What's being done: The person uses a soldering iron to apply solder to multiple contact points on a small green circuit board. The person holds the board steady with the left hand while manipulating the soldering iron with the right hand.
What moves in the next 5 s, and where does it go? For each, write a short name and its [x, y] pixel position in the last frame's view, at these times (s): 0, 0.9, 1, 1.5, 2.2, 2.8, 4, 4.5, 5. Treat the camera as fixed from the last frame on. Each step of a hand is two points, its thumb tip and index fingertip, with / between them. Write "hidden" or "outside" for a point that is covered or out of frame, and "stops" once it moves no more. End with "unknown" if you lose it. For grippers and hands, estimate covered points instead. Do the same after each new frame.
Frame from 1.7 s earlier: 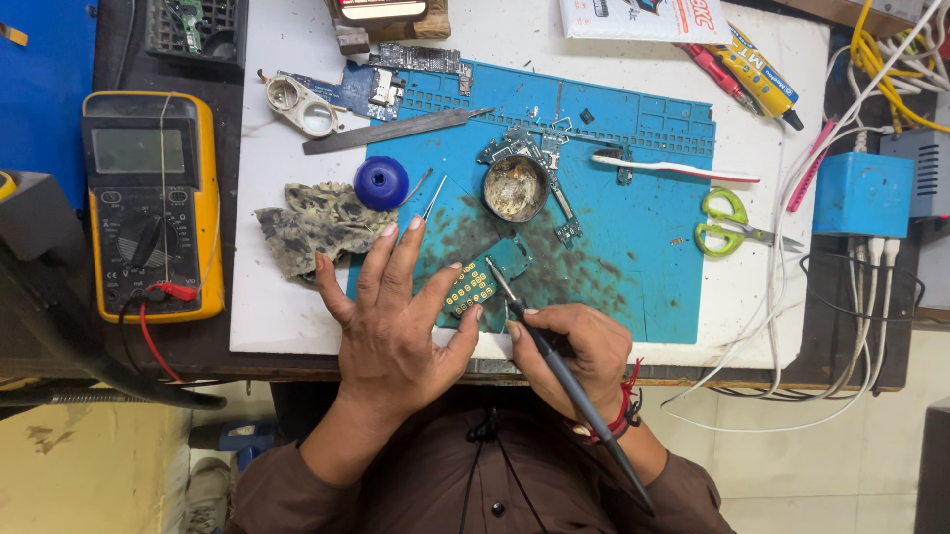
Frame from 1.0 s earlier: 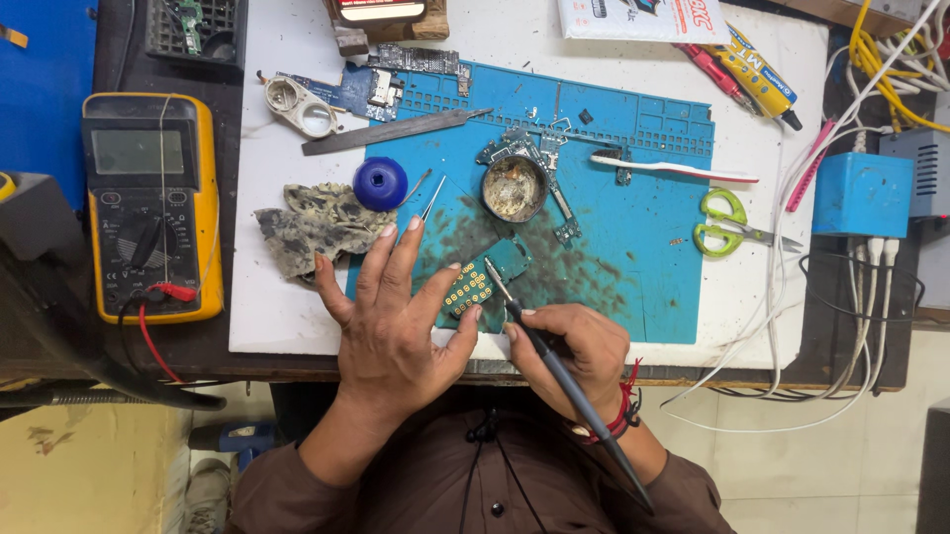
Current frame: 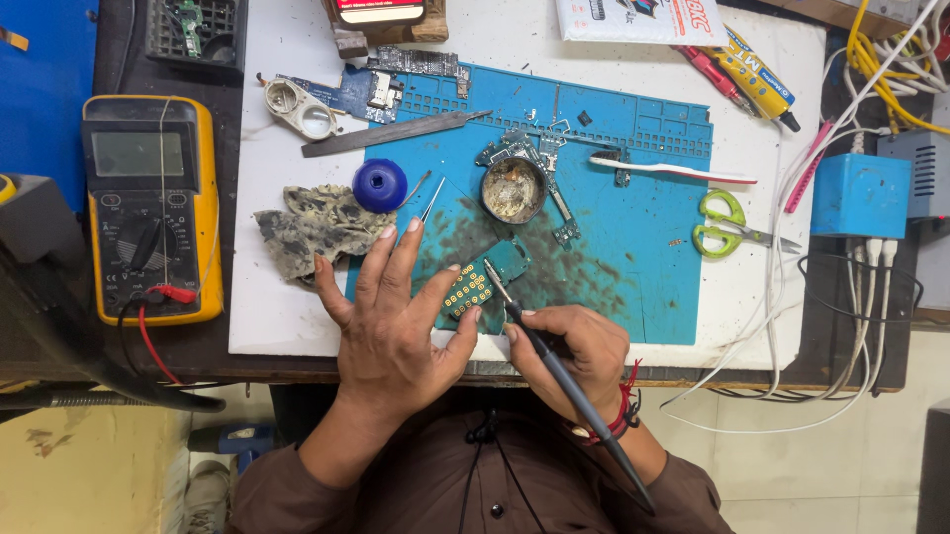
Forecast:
gray soldering iron: [568, 384] [567, 384] [567, 384] [566, 384] [565, 382] [632, 383] [579, 393] stops
left hand: [476, 313]/[453, 278] [477, 313]/[452, 277] [476, 313]/[453, 277] [476, 313]/[452, 278] [476, 313]/[453, 277] [477, 310]/[454, 276] [466, 304]/[465, 262] stops
right hand: [511, 327]/[531, 317] [508, 325]/[529, 313] [507, 327]/[528, 314] [507, 325]/[527, 312] [506, 327]/[526, 311] [591, 319]/[605, 316] [526, 341]/[544, 336] stops

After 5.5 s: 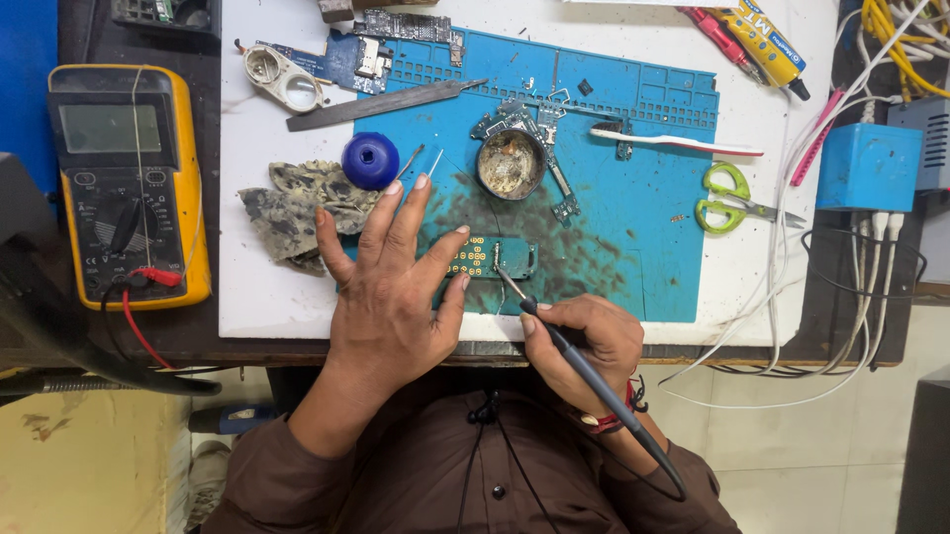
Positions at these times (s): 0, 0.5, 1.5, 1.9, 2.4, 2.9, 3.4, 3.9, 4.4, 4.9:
gray soldering iron: [583, 369] [583, 368] [583, 366] [582, 361] [599, 354] [595, 342] stops
right hand: [529, 318]/[544, 313] [530, 316]/[544, 310] [528, 313]/[543, 304] [525, 309]/[541, 298] [542, 307]/[556, 293] [537, 296]/[549, 286] stops

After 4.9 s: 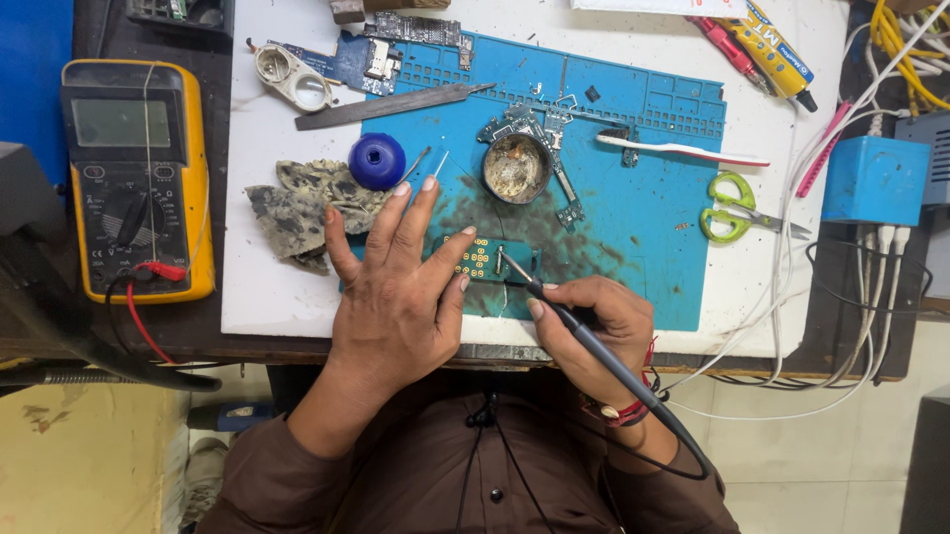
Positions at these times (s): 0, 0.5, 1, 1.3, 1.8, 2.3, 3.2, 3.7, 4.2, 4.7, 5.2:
gray soldering iron: [598, 349] [597, 350] [597, 349] [594, 349] [594, 349] [594, 348] [591, 356] [571, 364] stops
left hand: [465, 280]/[468, 239] [467, 279]/[468, 239] [465, 279]/[468, 239] [465, 279]/[469, 239] [465, 280]/[467, 238] [466, 280]/[468, 239] [468, 283]/[462, 235] [484, 296]/[445, 257] [478, 295]/[447, 254] stops
right hand: [539, 303]/[552, 293] [539, 302]/[550, 294] [538, 302]/[550, 293] [538, 302]/[549, 294] [537, 302]/[550, 295] [536, 301]/[549, 292] [542, 299]/[557, 287] [528, 317]/[548, 307] stops

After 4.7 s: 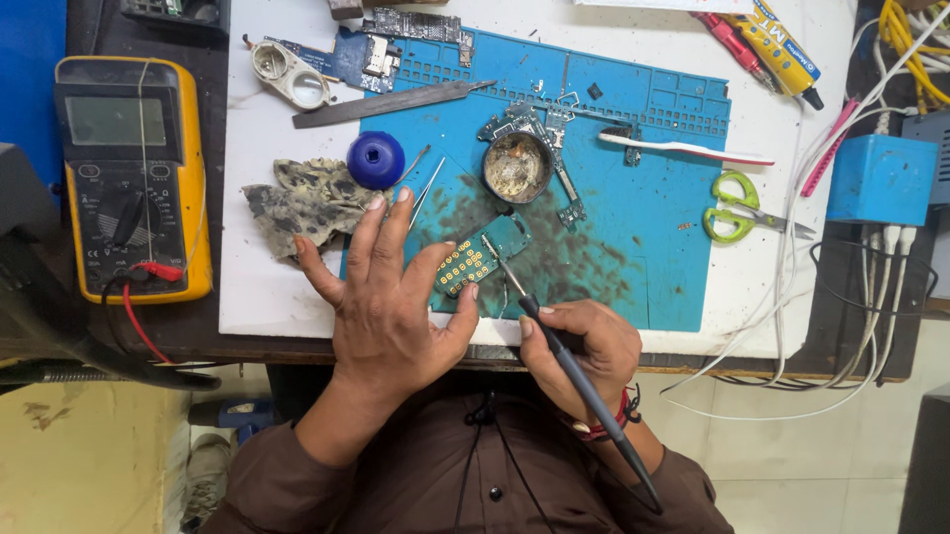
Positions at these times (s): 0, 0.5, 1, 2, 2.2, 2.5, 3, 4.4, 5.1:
right hand: [528, 319]/[549, 315] [525, 319]/[544, 313] [525, 319]/[543, 311] [521, 317]/[540, 309] [521, 316]/[542, 309] [520, 315]/[540, 307] [519, 314]/[541, 307] [518, 313]/[538, 302] [515, 312]/[535, 299]

